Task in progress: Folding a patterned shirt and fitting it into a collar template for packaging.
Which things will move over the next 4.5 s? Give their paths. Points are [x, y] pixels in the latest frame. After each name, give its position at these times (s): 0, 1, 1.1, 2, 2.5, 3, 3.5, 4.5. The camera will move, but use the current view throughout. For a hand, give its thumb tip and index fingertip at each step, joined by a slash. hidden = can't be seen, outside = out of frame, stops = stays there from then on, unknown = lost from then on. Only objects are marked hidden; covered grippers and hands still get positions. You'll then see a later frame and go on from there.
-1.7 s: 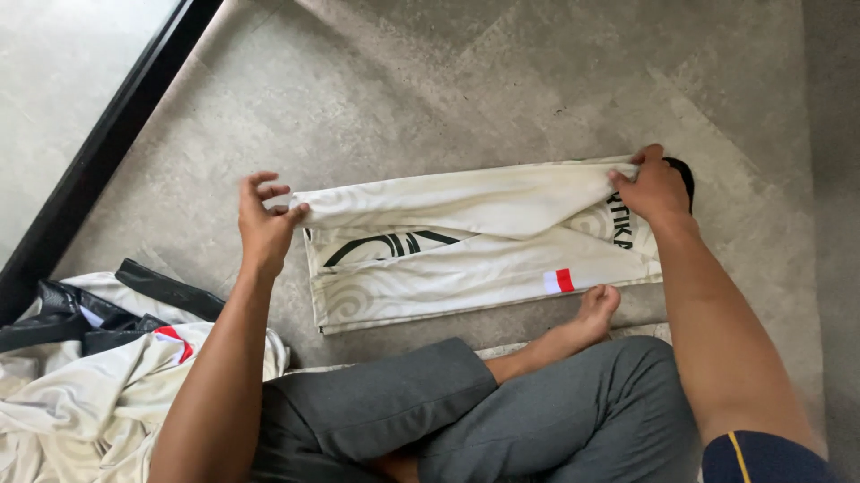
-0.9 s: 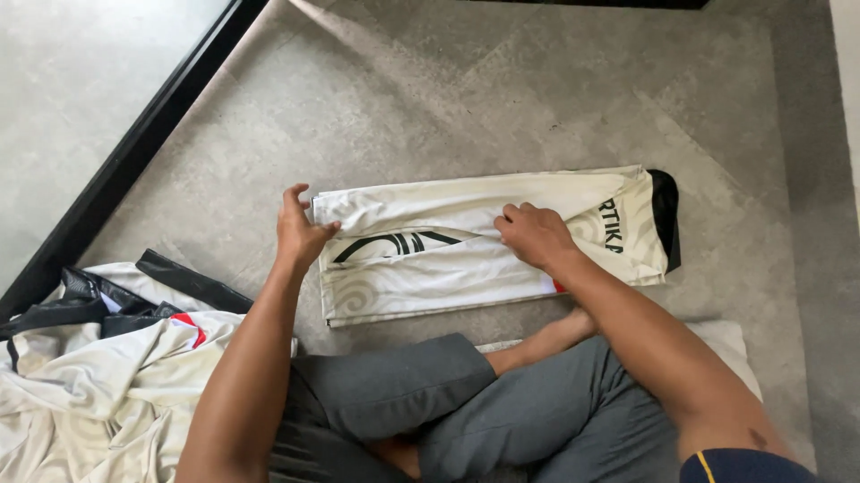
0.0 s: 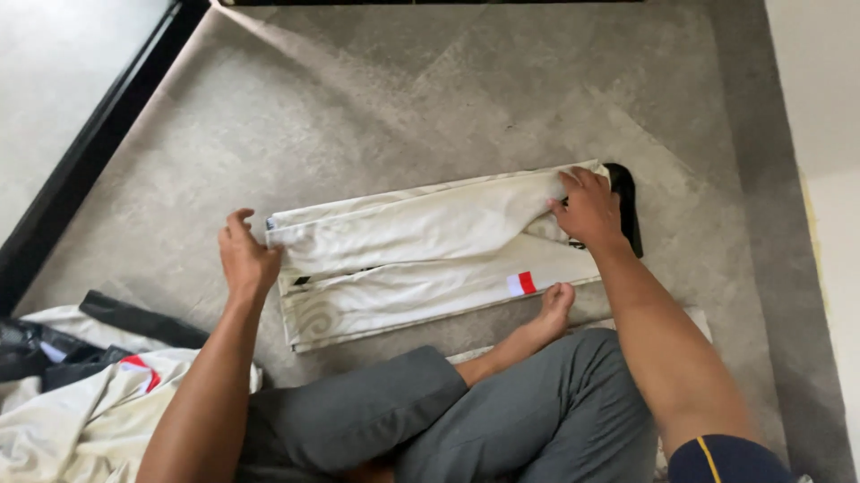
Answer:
white patterned polo shirt with black collar: [450, 255] [438, 251] [432, 254] [456, 250] [498, 244] [495, 236] [499, 233] [495, 225]
left hand: [279, 249]/[250, 213] [336, 269]/[309, 221] [327, 266]/[301, 219] [490, 315]/[502, 268] [633, 241]/[659, 209] [615, 227]/[618, 221] [621, 227]/[614, 219] [634, 217]/[628, 211]
right hand: [551, 201]/[561, 176] [530, 201]/[544, 176] [529, 204]/[543, 180] [643, 274]/[645, 263] [640, 271]/[643, 257] [641, 273]/[659, 249] [657, 262]/[650, 267] [648, 262]/[643, 269]

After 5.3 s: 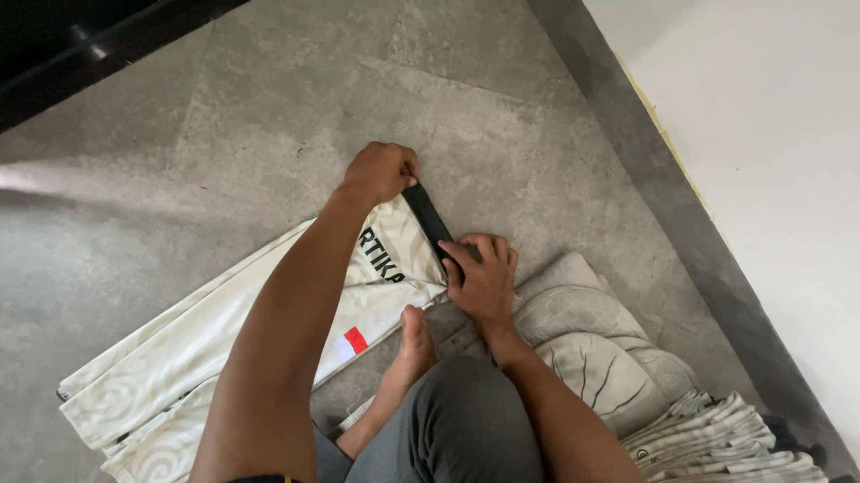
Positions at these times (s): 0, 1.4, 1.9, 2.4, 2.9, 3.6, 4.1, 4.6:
white patterned polo shirt with black collar: [255, 311] [256, 308] [257, 307] [248, 306] [252, 310] [277, 336] [231, 352] [226, 352]
left hand: [417, 184]/[413, 179] [407, 181]/[401, 173] [406, 169]/[401, 166] [398, 187]/[398, 177] [401, 178]/[400, 178] [217, 375]/[196, 325] [81, 472]/outside [94, 462]/[74, 474]
right hand: [442, 256]/[441, 243] [442, 259]/[432, 253] [443, 257]/[434, 245] [444, 261]/[441, 245] [454, 257]/[451, 255] [428, 277]/[436, 248] [353, 264]/[343, 243] outside

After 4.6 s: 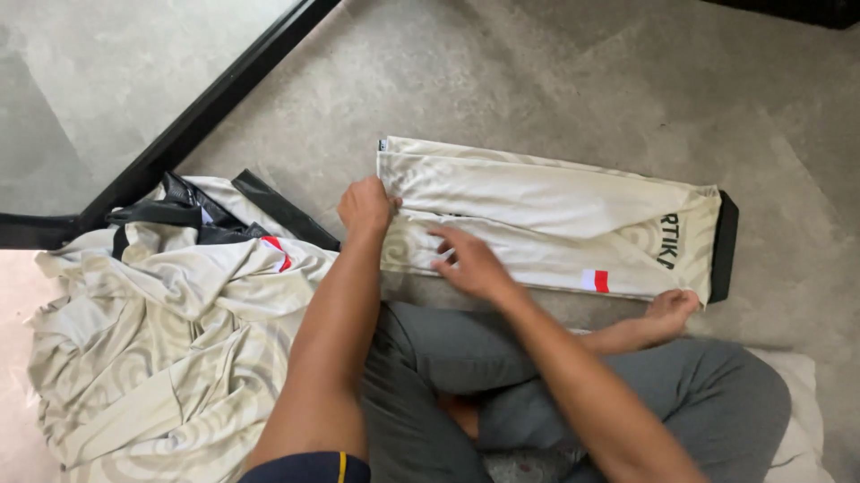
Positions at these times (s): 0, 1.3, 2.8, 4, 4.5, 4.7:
white patterned polo shirt with black collar: [548, 221] [563, 219] stops
left hand: [396, 202]/[375, 196] [416, 165]/[406, 147] [432, 162]/[447, 148] [441, 157]/[444, 129] [438, 188]/[438, 152] [437, 189]/[442, 154]
right hand: [437, 262]/[431, 232] [400, 237]/[410, 239] [432, 240]/[454, 206] [440, 236]/[462, 201] [424, 259]/[421, 242] [425, 258]/[420, 243]

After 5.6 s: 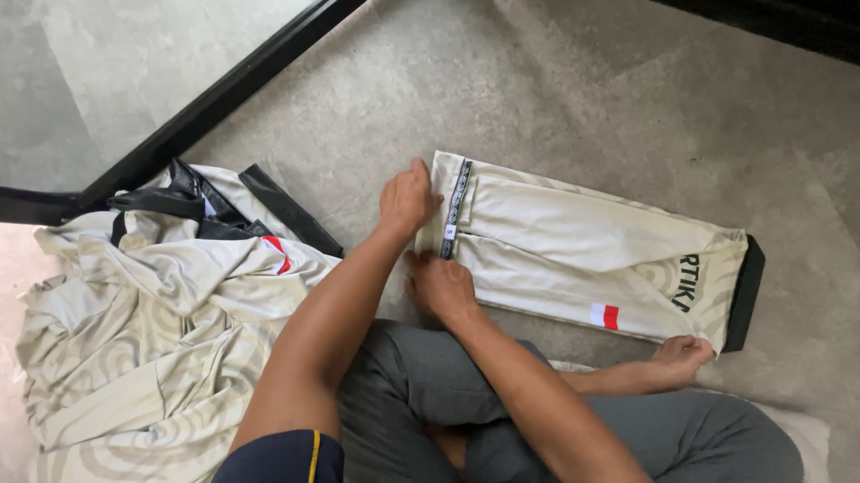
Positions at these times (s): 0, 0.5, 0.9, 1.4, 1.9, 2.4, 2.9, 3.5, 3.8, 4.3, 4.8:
white patterned polo shirt with black collar: [587, 248] [587, 251] [581, 245] [556, 256] [510, 262] [540, 264] [546, 256] [514, 251] [527, 248] [537, 255] [539, 251]
left hand: [437, 199]/[419, 184] [428, 197]/[443, 195] [432, 192]/[438, 192] [408, 204]/[404, 202] [415, 190]/[418, 182] [591, 227]/[593, 204] [598, 218]/[595, 197] [570, 213]/[571, 197] [593, 229]/[593, 213] [613, 231]/[610, 214] [622, 233]/[620, 216]
right hand: [411, 282]/[413, 265] [411, 268]/[425, 270] [436, 270]/[447, 244] [416, 279]/[419, 262] [431, 276]/[429, 257] [593, 305]/[587, 298] [595, 301]/[603, 297] [557, 302]/[557, 297] [563, 306]/[563, 299] [585, 322]/[583, 317] [588, 321]/[591, 314]

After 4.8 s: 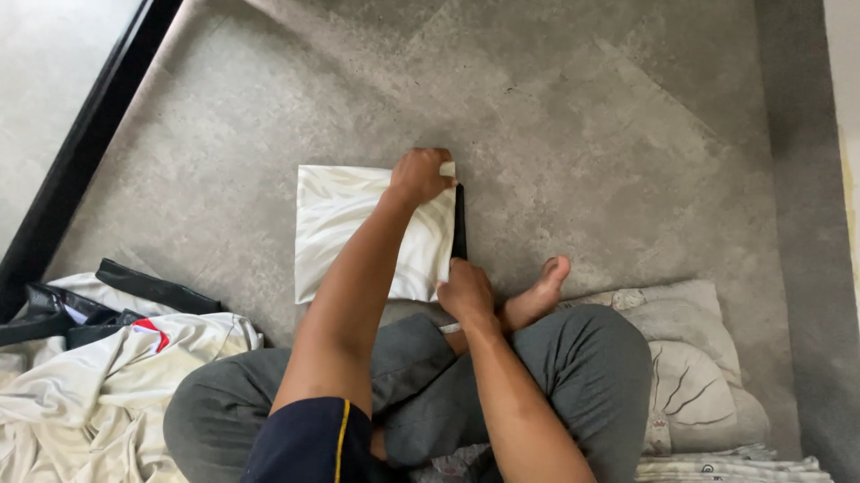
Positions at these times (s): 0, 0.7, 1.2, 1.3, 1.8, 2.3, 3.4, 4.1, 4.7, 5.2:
white patterned polo shirt with black collar: [379, 235] [354, 232] [355, 233] [355, 232] [356, 235] [351, 242] [353, 238] [363, 256] [356, 246] [345, 233]
left hand: [451, 182]/[446, 166] [378, 149]/[369, 142] [378, 151]/[367, 143] [378, 150]/[363, 137] [373, 154]/[360, 145] [420, 273]/[397, 209] [399, 292]/[427, 259] [381, 314]/[394, 291] [364, 281]/[357, 268] [325, 249]/[319, 250]
right hand: [444, 283]/[452, 272] [441, 251]/[446, 250] [436, 255]/[445, 252] [436, 254]/[445, 252] [451, 250]/[453, 251] [446, 250]/[457, 250] [424, 270]/[434, 279] [476, 281]/[460, 244] [469, 270]/[443, 243] [460, 258]/[452, 236]

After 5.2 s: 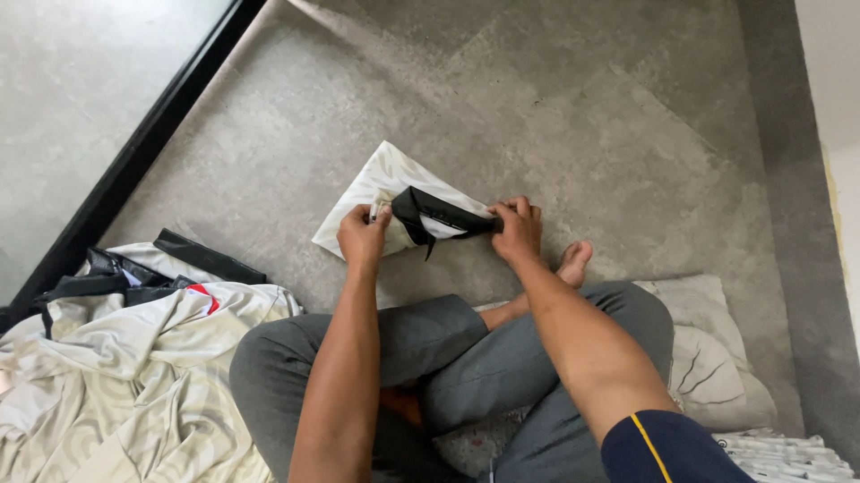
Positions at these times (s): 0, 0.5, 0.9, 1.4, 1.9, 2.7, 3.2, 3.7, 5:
white patterned polo shirt with black collar: [402, 204] [409, 208] [449, 220] [452, 243] [458, 226] [459, 230] [460, 225] stops
left hand: [388, 212]/[381, 215] [368, 204]/[370, 210] [381, 206]/[388, 218] [386, 189]/[391, 202] [409, 213]/[390, 203] [402, 184]/[396, 185] [400, 181]/[396, 182] [395, 180]/[392, 177] [393, 178]/[391, 178]
right hand: [498, 237]/[492, 216] [487, 209]/[493, 210] [525, 191]/[526, 204] [531, 181]/[526, 181] [510, 209]/[526, 194] [509, 178]/[514, 173] [512, 168]/[516, 157] [510, 170]/[519, 158] [512, 176]/[511, 157]

